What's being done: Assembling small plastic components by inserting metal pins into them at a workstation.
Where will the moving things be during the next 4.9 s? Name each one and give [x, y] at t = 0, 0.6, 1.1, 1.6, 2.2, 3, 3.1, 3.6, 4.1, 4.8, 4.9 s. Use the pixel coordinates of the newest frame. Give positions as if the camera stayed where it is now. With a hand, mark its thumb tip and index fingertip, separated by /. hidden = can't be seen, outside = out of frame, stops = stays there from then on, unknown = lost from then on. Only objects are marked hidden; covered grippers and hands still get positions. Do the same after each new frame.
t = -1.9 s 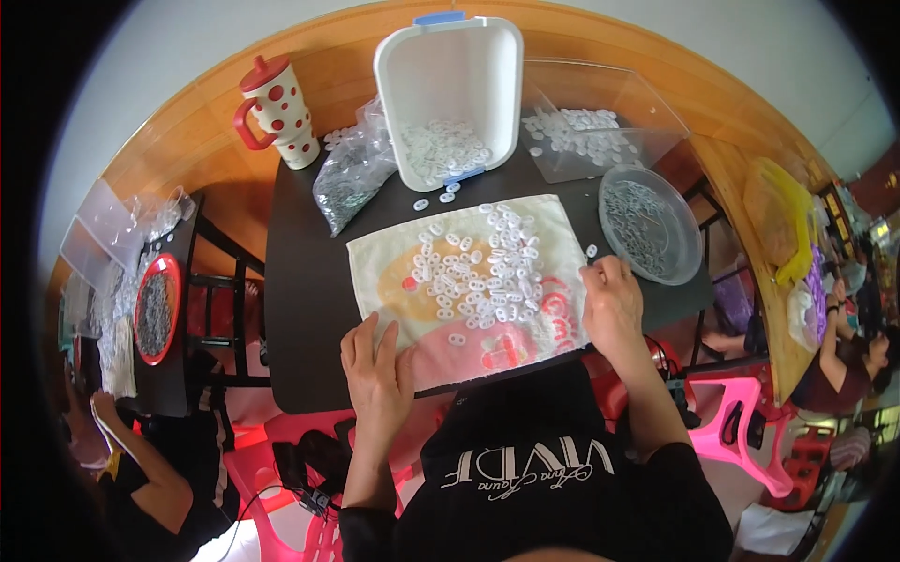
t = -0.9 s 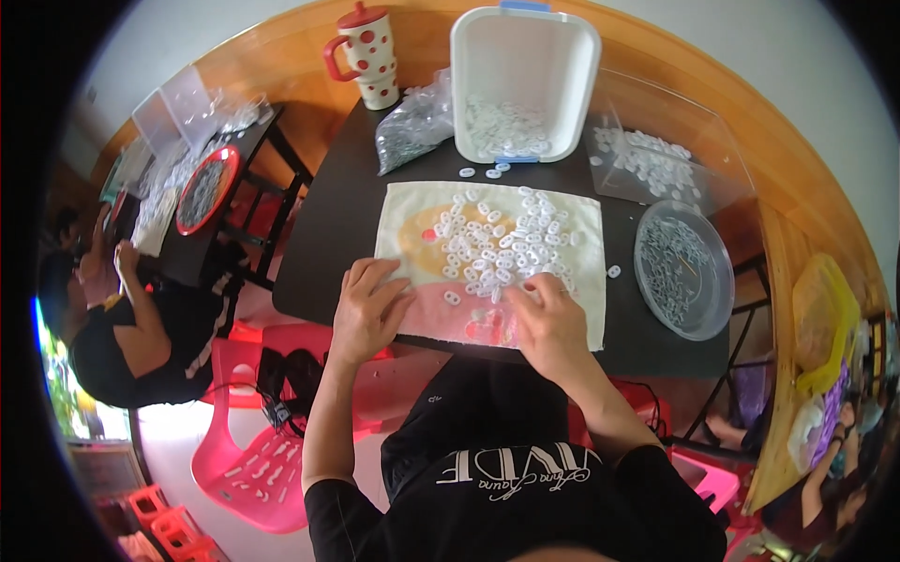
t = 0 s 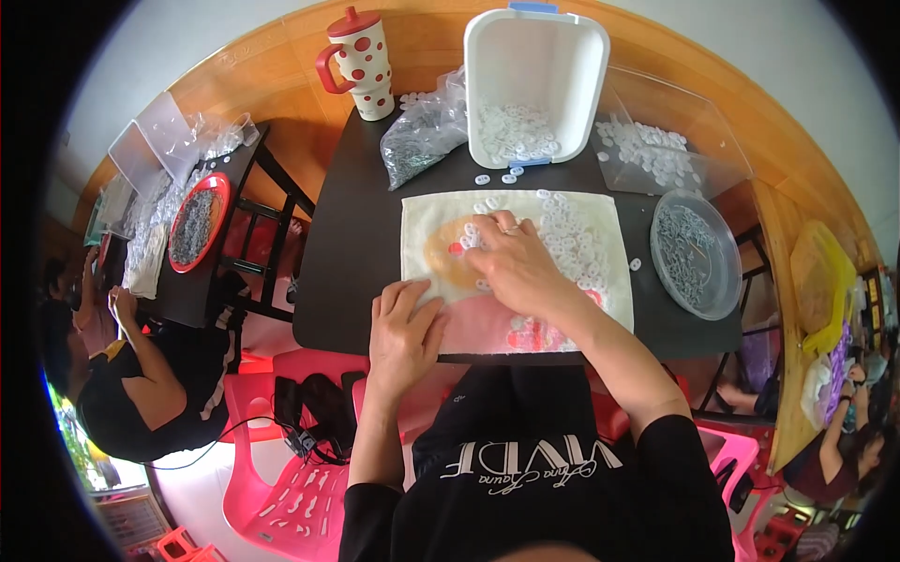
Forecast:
small white plastic piece: hidden hidden [485, 316] [498, 305] [502, 312] [500, 306] [503, 307] [529, 298] [522, 310] stops
small metal pin: hidden hidden hidden hidden hidden hidden [693, 255] [584, 270] hidden hidden hidden
left hand: [443, 318]/[438, 302] [441, 320]/[439, 303] [488, 315]/[495, 296] [493, 309]/[499, 292] [497, 315]/[504, 299] [494, 311]/[499, 295] [497, 312]/[501, 296] [524, 308]/[527, 292] [521, 320]/[524, 303] [523, 325]/[526, 311] [522, 324]/[526, 311]
right hand: [490, 271]/[476, 258] [513, 277]/[502, 268] [506, 320]/[504, 315] [711, 264]/[711, 256] [684, 262]/[682, 252] [700, 266]/[693, 256] [703, 264]/[698, 256] [597, 277]/[597, 270] [604, 272]/[602, 262] [594, 272]/[590, 260] [591, 270]/[587, 258]

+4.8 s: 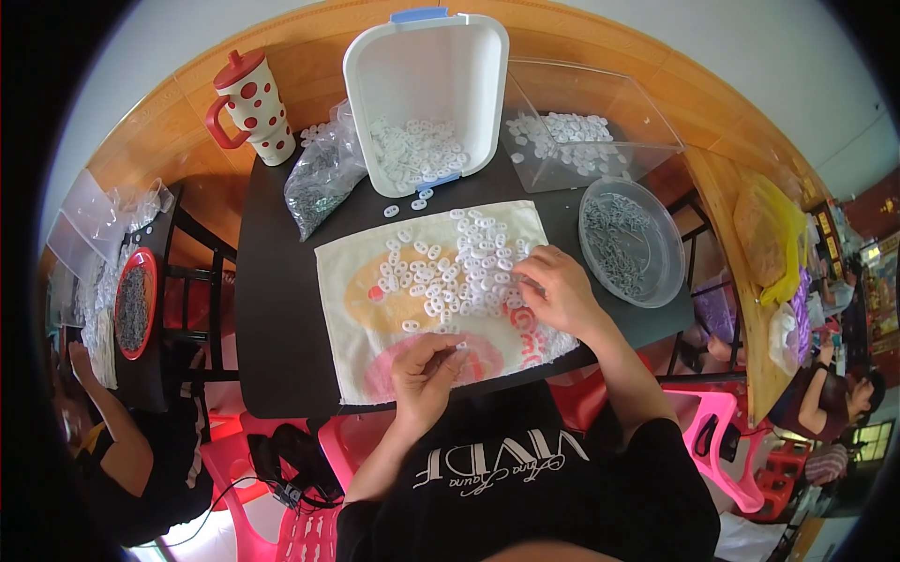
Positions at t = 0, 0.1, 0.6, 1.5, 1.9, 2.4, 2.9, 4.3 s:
small white plastic piece: [461, 346] [463, 345] [466, 332] [474, 336] [474, 336] [474, 336] [456, 343] [482, 338]
small metal pin: hidden hidden [494, 319] [480, 331] [479, 333] [478, 336] [457, 345] [485, 341]
white oval plastic disc: [568, 268] [568, 268] [568, 268] [568, 268] [568, 268] [568, 268] hidden [498, 334]
left hand: [462, 355]/[463, 341] [462, 355]/[462, 341] [459, 342]/[463, 324] [468, 347]/[471, 327] [469, 346]/[478, 332] [470, 346]/[472, 328] [453, 352]/[456, 336] [480, 351]/[483, 331]
right hand: [527, 286]/[520, 274] [523, 283]/[517, 272] [506, 314]/[504, 315] [490, 334]/[490, 332] [488, 336]/[489, 335] [492, 331]/[487, 322] [565, 282]/[557, 269] [504, 334]/[505, 325]

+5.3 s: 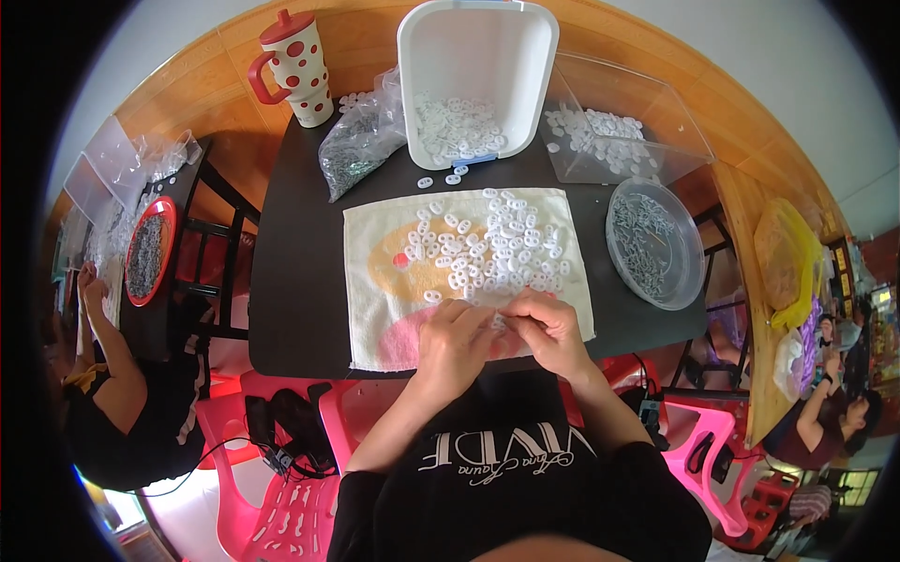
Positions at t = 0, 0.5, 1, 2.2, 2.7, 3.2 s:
left hand: [489, 330]/[492, 311] [476, 329]/[485, 315] [463, 337]/[480, 321] [468, 341]/[481, 329] [483, 333]/[492, 307] [478, 333]/[491, 316]
right hand: [512, 320]/[502, 313] [517, 327]/[498, 316] [503, 343]/[493, 328] [501, 353]/[495, 341] [505, 318]/[502, 315] [510, 330]/[499, 325]

